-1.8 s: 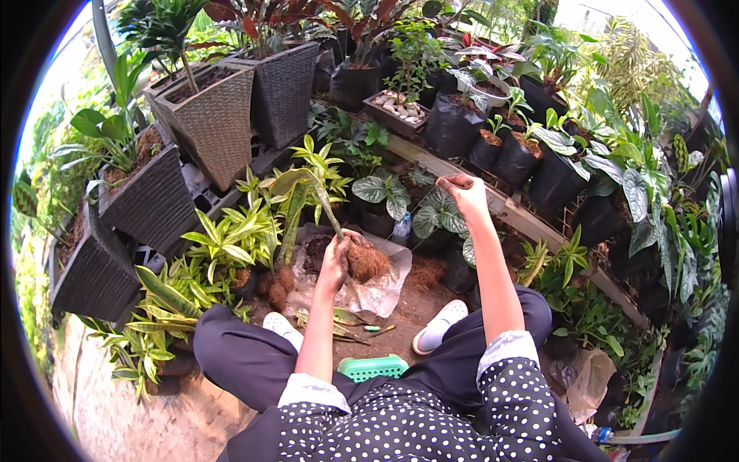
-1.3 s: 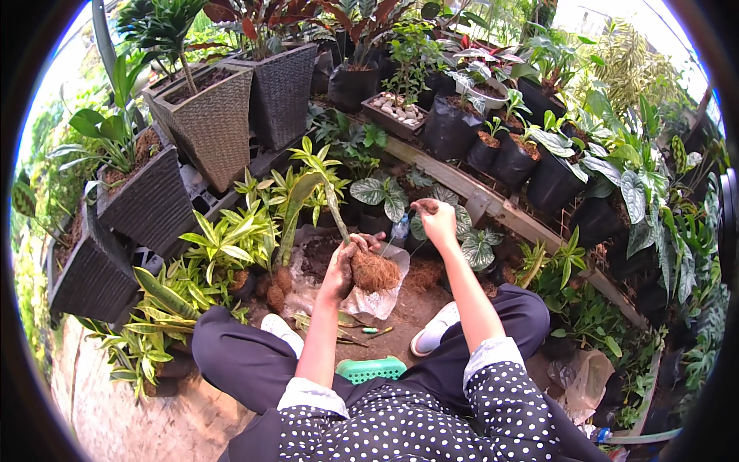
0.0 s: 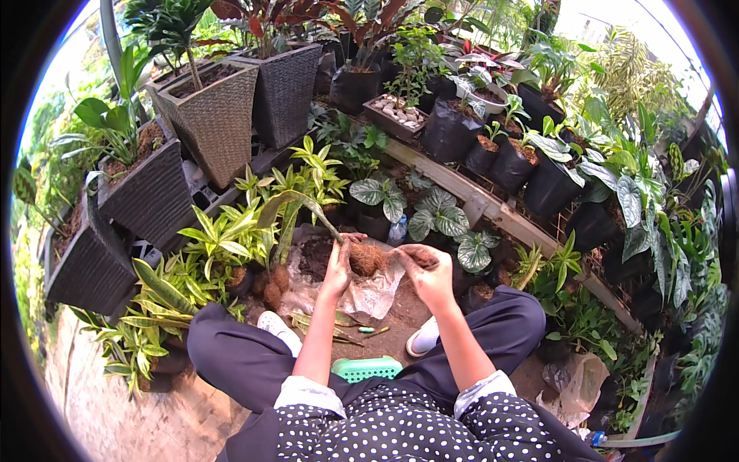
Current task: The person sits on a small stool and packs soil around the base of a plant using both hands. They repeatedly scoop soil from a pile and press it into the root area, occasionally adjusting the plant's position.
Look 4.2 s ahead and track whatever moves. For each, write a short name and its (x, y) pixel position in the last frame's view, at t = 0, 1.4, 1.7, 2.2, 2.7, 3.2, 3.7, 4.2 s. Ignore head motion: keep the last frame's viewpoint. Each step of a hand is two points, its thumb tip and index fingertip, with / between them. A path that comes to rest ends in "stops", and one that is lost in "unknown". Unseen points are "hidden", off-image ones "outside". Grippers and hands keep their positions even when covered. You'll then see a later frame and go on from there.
long snake plant leaf with coir-wrapped root ball: (364, 258) (385, 276) (374, 256) (370, 262) (377, 270) (368, 274) (363, 275) (376, 273)
thin green thread: hidden hidden hidden hidden (423, 268) (436, 261) hidden hidden
left hand: (347, 239)/(358, 238) (367, 254)/(382, 247) (356, 248)/(363, 240) (355, 248)/(365, 237) (361, 253)/(375, 240) (353, 253)/(370, 238) (347, 252)/(368, 237) (353, 248)/(376, 226)
right hand: (398, 255)/(396, 251) (378, 259)/(376, 255) (351, 292)/(351, 292) (382, 269)/(380, 267) (430, 218)/(431, 215) (463, 197)/(470, 192) (486, 165)/(493, 163) (413, 234)/(420, 236)

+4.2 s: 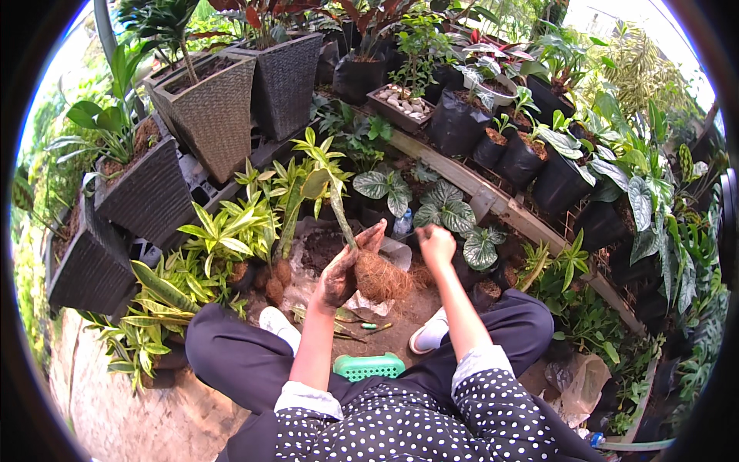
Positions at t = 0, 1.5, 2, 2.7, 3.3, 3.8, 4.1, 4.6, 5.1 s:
long snake plant leaf with coir-wrapped root ball: (378, 276) (332, 228) (318, 227) (339, 250) (353, 258) (339, 236) (330, 235) (341, 239) (361, 251)
left hand: (354, 250)/(378, 226) (303, 217)/(312, 214) (288, 219)/(297, 216) (315, 229)/(325, 231) (325, 233)/(337, 234) (310, 226)/(318, 224) (298, 226)/(307, 224) (314, 229)/(319, 227) (340, 236)/(346, 235)
right hand: (417, 230)/(425, 232) (414, 297)/(426, 291) (429, 301)/(427, 294) (417, 201)/(430, 200) (386, 220)/(392, 221) (341, 305)/(346, 306) (357, 317)/(359, 309) (353, 333)/(346, 318) (393, 197)/(393, 204)

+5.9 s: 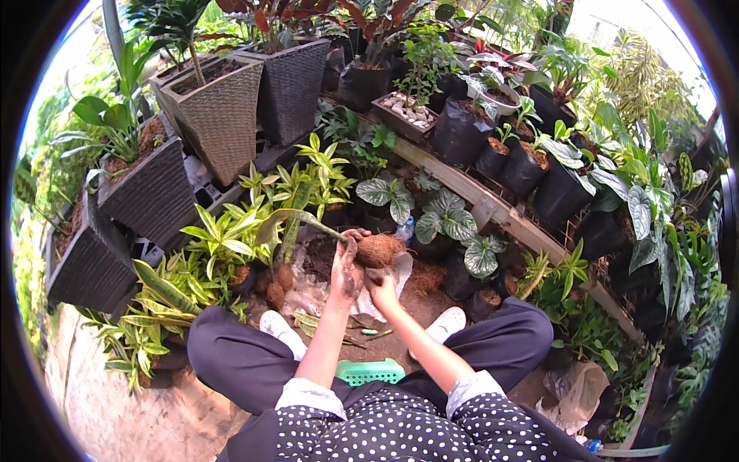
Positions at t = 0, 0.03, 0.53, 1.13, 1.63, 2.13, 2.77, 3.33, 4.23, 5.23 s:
long snake plant leaf with coir-wrapped root ball: (376, 249) (378, 249) (366, 247) (373, 259) (378, 262) (357, 242) (313, 201) (278, 288) stops
short yellow-edged snake plant leaf cutting: (344, 314) (344, 314) (344, 314) (344, 314) (344, 314) (344, 314) (344, 314) (344, 314) (344, 314) (346, 289)
left hand: (352, 239)/(358, 237) (352, 239)/(358, 236) (345, 234)/(350, 232) (355, 243)/(361, 242) (345, 241)/(354, 245) (329, 228)/(335, 226) (303, 194)/(303, 177) (274, 288)/(277, 283) (264, 296)/(256, 289) (335, 281)/(324, 283)
right hand: (361, 276)/(361, 278) (361, 279)/(360, 281) (390, 259)/(388, 261) (410, 231)/(410, 224) (384, 249)/(374, 246) (367, 259)/(361, 255) (324, 207)/(311, 215) (284, 303)/(277, 307) (338, 282)/(335, 286) (358, 297)/(361, 296)

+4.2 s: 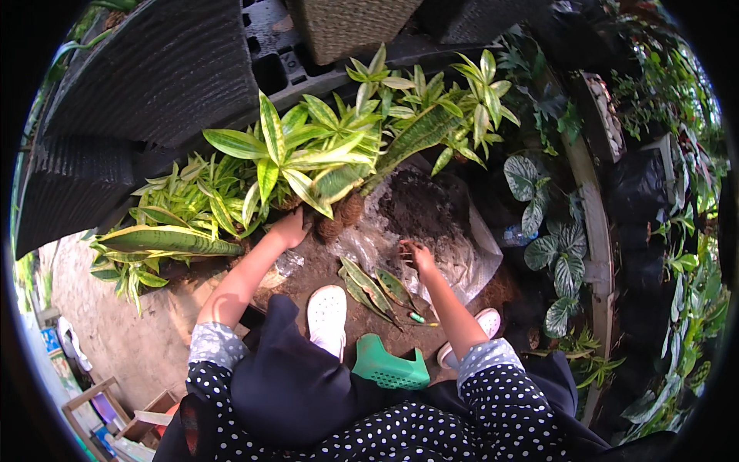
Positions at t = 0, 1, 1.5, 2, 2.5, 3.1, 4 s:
short yellow-edged snake plant leaf cutting: (394, 289) (408, 258) (428, 233) (446, 208) (392, 182) (355, 189) (357, 197)
left hand: (308, 228)/(299, 210) (405, 249)/(389, 238) (431, 230)/(426, 225) (447, 214)/(440, 201) (390, 181)/(385, 175) (362, 197)/(359, 190) (362, 203)/(360, 198)
right hand: (404, 242)/(398, 243) (419, 273)/(422, 271) (432, 262)/(430, 263) (449, 244)/(441, 240) (444, 225)/(442, 217) (396, 222)/(382, 204) (412, 198)/(411, 194)

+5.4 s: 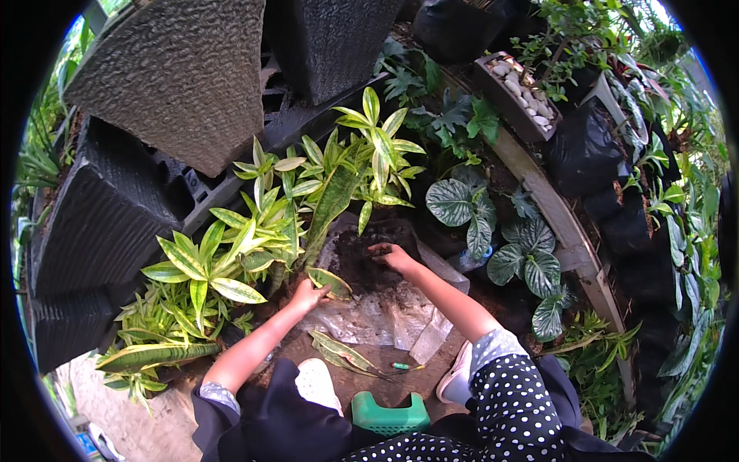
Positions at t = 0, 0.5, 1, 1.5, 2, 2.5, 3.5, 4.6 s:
short yellow-edged snake plant leaf cutting: (329, 283) (336, 260) (348, 366) (358, 368) (339, 351) (364, 328) (382, 298) (389, 301)
handful of dark soil: (376, 252) (400, 245) (438, 352) (461, 347) (431, 335) (435, 338) (445, 313) (439, 339)
left hand: (330, 286)/(329, 282) (333, 261)/(331, 251) (328, 382)/(324, 331) (334, 377)/(339, 346) (317, 359)/(316, 332) (350, 332)/(346, 313) (367, 296)/(366, 285) (384, 305)/(373, 283)
right hand: (373, 259)/(367, 251) (399, 259)/(392, 230) (456, 345)/(437, 321) (484, 341)/(471, 318) (432, 342)/(424, 315) (442, 341)/(436, 315) (446, 313)/(448, 293) (445, 311)/(421, 318)

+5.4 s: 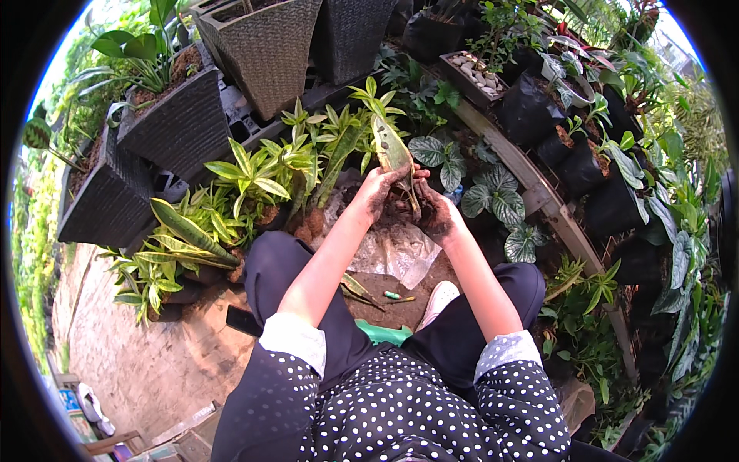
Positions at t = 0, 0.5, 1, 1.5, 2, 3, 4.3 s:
handful of dark soil: (410, 208) (411, 206) (400, 205) (403, 197) (400, 203) (394, 192) (391, 191)
left hand: (409, 164)/(415, 166) (415, 164)/(421, 165) (406, 166)/(411, 167) (406, 170)/(409, 167) (403, 163)/(411, 164) (390, 158)/(408, 159) (392, 157)/(398, 150)
right hand: (430, 179)/(411, 179) (426, 181)/(408, 179) (403, 186)/(390, 188) (424, 167)/(400, 196) (418, 172)/(394, 183) (408, 178)/(393, 177) (403, 181)/(395, 178)

